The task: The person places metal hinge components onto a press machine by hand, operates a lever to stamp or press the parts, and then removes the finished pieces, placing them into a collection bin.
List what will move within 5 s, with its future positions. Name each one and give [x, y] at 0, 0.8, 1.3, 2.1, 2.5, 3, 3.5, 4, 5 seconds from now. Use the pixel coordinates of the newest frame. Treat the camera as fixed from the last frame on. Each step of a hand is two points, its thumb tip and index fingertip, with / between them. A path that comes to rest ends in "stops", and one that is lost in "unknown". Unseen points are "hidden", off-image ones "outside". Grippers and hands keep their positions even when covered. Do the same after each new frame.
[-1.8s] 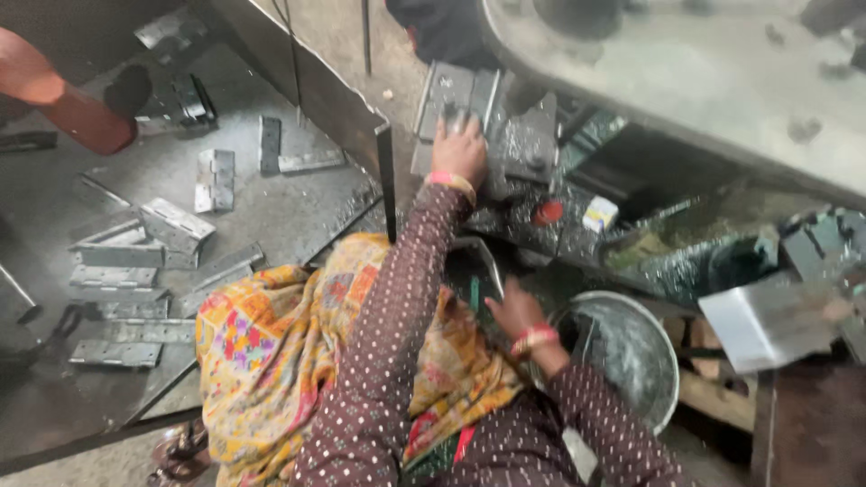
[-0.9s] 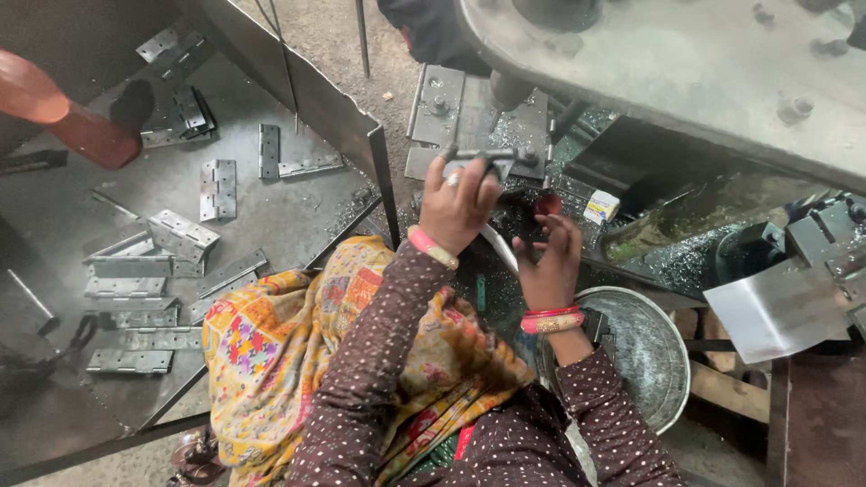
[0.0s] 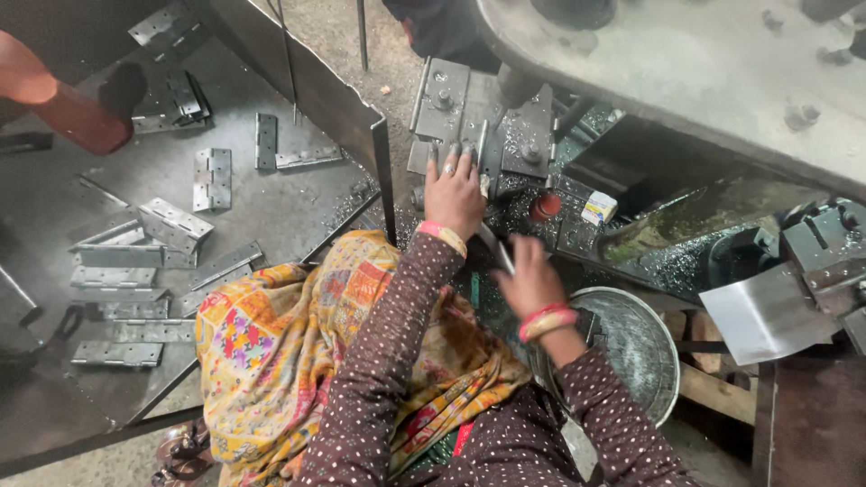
bent metal lever handle: [494, 245] [486, 261] [484, 262] [487, 248] [484, 259] [487, 249] [493, 248] [480, 244] [486, 241]
steel butt hinge: [480, 152] [476, 148] [473, 127] [479, 116] [479, 100] stops
steel butt hinge: [212, 179] [212, 179] [212, 179] [212, 179] [212, 179] [212, 179] [225, 187] [281, 231] [427, 177]
left hand: [474, 184]/[471, 166] [469, 184]/[465, 166] [471, 167]/[463, 146] [471, 167]/[471, 148] [471, 141]/[470, 126] [306, 170]/[300, 162] [264, 201]/[265, 199] [275, 214]/[252, 195] [457, 228]/[462, 206]
right hand: [495, 278]/[513, 244] [487, 300]/[504, 284] [484, 295]/[504, 278] [482, 289]/[510, 271] [483, 293]/[503, 279] [508, 259]/[524, 234] [514, 261]/[526, 239] [502, 261]/[510, 242] [499, 267]/[510, 248]

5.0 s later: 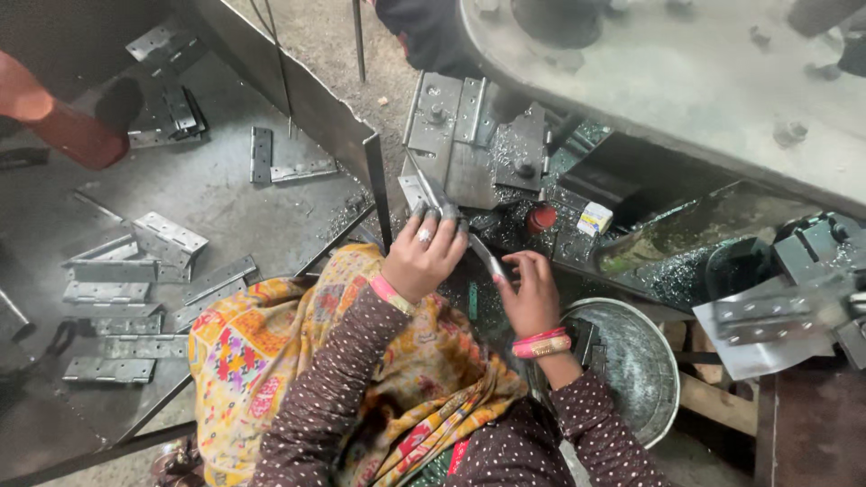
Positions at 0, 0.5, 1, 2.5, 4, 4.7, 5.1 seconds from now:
bent metal lever handle: [483, 252] [481, 254] [483, 254] [481, 260] [482, 266] [488, 262] [482, 273]
steel butt hinge: [425, 189] [358, 162] [443, 142] [430, 123] [466, 199] [467, 169] [465, 161]
left hand: [454, 239]/[459, 218] [335, 169]/[325, 153] [432, 151]/[455, 129] [409, 124]/[420, 79] [464, 233]/[475, 223] [466, 209]/[462, 190] [463, 204]/[459, 183]
right hand: [497, 277]/[508, 258] [494, 279]/[504, 263] [495, 279]/[507, 261] [494, 288]/[505, 270] [493, 289]/[502, 272] [483, 296]/[509, 279] [480, 312]/[501, 291]

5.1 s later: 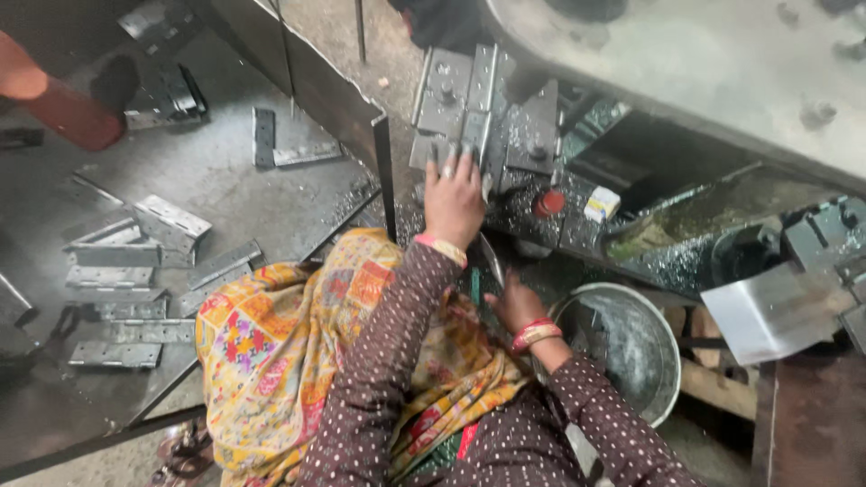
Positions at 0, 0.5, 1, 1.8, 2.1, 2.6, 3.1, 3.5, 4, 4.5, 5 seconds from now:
bent metal lever handle: [490, 257] [490, 262] [486, 261] [491, 246] [506, 243] [500, 240] [497, 238] [488, 260] [493, 237] stops
steel butt hinge: [479, 142] [480, 132] [478, 113] [481, 104] [491, 173] [444, 162] [465, 145] [480, 145] [481, 124] [479, 111] [484, 112]
left hand: [474, 187]/[471, 165] [474, 173]/[469, 154] [477, 158]/[473, 146] [476, 145]/[474, 134] [477, 209]/[476, 189] [500, 165]/[502, 155] [482, 191]/[460, 164] [470, 189]/[467, 164] [478, 158]/[472, 138] [476, 151]/[474, 134] [476, 164]/[474, 149]
right hand: [488, 296]/[509, 275] [486, 294]/[506, 278] [487, 291]/[505, 281] [494, 278]/[516, 260] [524, 238]/[549, 214] [520, 245]/[546, 221] [516, 249]/[537, 224] [489, 290]/[507, 264] [491, 283]/[516, 263] stops

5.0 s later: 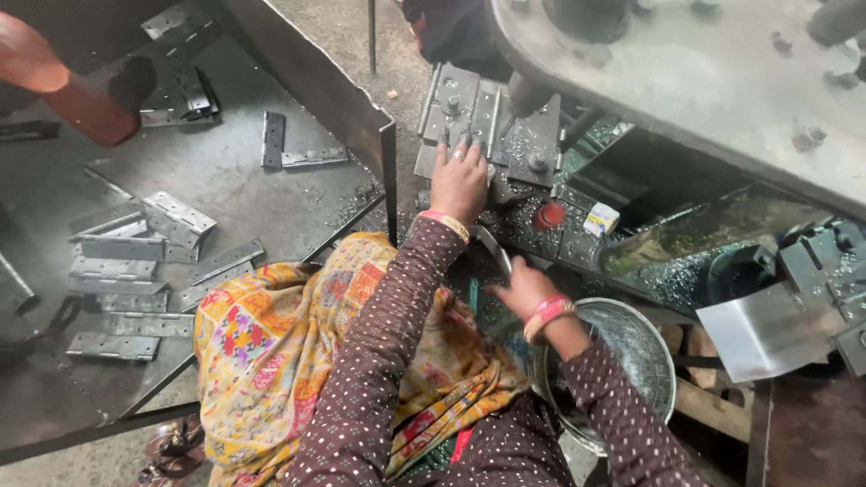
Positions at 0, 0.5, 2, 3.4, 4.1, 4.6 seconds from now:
bent metal lever handle: [492, 248] [496, 246] [516, 264] [491, 247] [499, 254] [495, 265]
steel butt hinge: [177, 218] [177, 218] [177, 218] [451, 180] [487, 165] [485, 166]
left hand: [480, 172]/[479, 158] [480, 154]/[479, 141] [439, 158]/[439, 139] [428, 192]/[409, 164] [481, 208]/[476, 187] [479, 205]/[477, 184]
right hand: [491, 287]/[517, 271] [493, 286]/[521, 272] [506, 284]/[532, 274] [501, 271]/[513, 255] [502, 272]/[515, 255] [492, 314]/[518, 286]

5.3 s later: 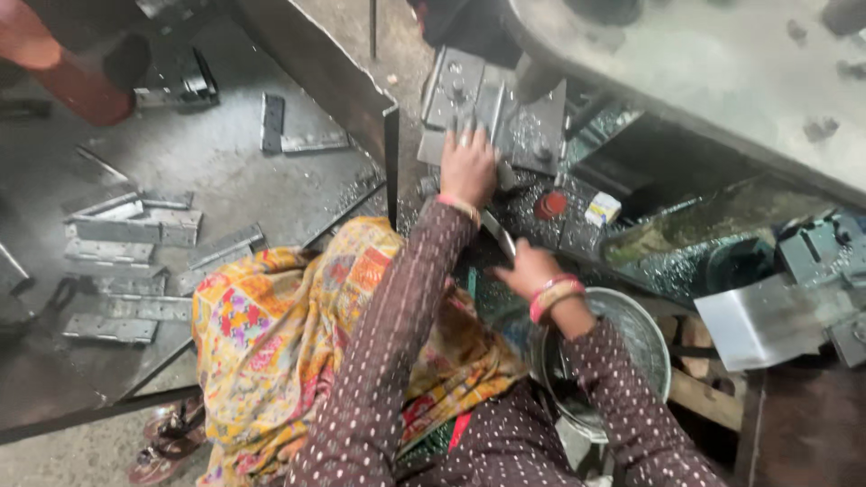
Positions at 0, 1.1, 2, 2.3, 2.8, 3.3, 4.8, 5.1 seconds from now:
bent metal lever handle: [498, 234] [494, 234] [507, 230] [505, 233] [499, 229] [491, 253] [495, 241] [492, 248]
steel butt hinge: [494, 116] [494, 115] [498, 132] [450, 135] [492, 137] [491, 139] [498, 99] [483, 91]
left hand: [487, 161]/[485, 147] [484, 161]/[483, 152] [492, 162]/[492, 150] [484, 159]/[478, 139] [484, 185]/[481, 162] [478, 185]/[478, 161] [487, 140]/[487, 129] [476, 155]/[474, 158]
right hand: [496, 272]/[521, 256] [504, 254]/[531, 232] [523, 235]/[547, 213] [521, 238]/[541, 218] [516, 242]/[533, 222] [485, 294]/[509, 267] [493, 284]/[520, 271] [489, 291]/[508, 278]

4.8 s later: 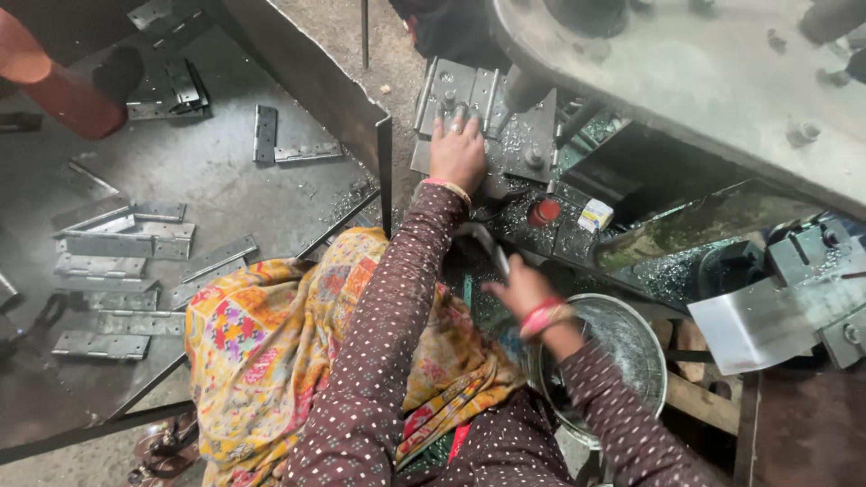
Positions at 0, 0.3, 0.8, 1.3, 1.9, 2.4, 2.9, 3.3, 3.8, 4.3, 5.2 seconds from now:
bent metal lever handle: [489, 245] [486, 252] [497, 247] [502, 244] [499, 242] [502, 244] [483, 240] [489, 248] [480, 263] [479, 269] [490, 245]
steel butt hinge: [487, 104] [471, 96] [480, 106] [480, 106] [480, 106] [480, 106] [480, 106] [480, 106] [480, 106] hidden hidden
steel butt hinge: [108, 245] [108, 245] [108, 245] [130, 262] [162, 247] [175, 235] [421, 164] [475, 172] [471, 150] [471, 138] [483, 108]
left hand: [477, 145]/[476, 134] [467, 160]/[465, 163] [187, 206]/[173, 206] [125, 255]/[107, 257] [173, 253]/[170, 246] [180, 239]/[156, 230] [406, 162]/[398, 146] [473, 205]/[462, 182] [471, 197]/[462, 167] [471, 171]/[463, 151] [477, 150]/[475, 138]
right hand: [488, 288]/[515, 274] [485, 295]/[503, 282] [520, 262]/[536, 242] [526, 262]/[540, 242] [521, 263]/[534, 243] [518, 265]/[531, 245] [493, 266]/[505, 250] [488, 271]/[503, 246] [476, 303]/[499, 283] [479, 298]/[498, 282] [488, 285]/[515, 268]

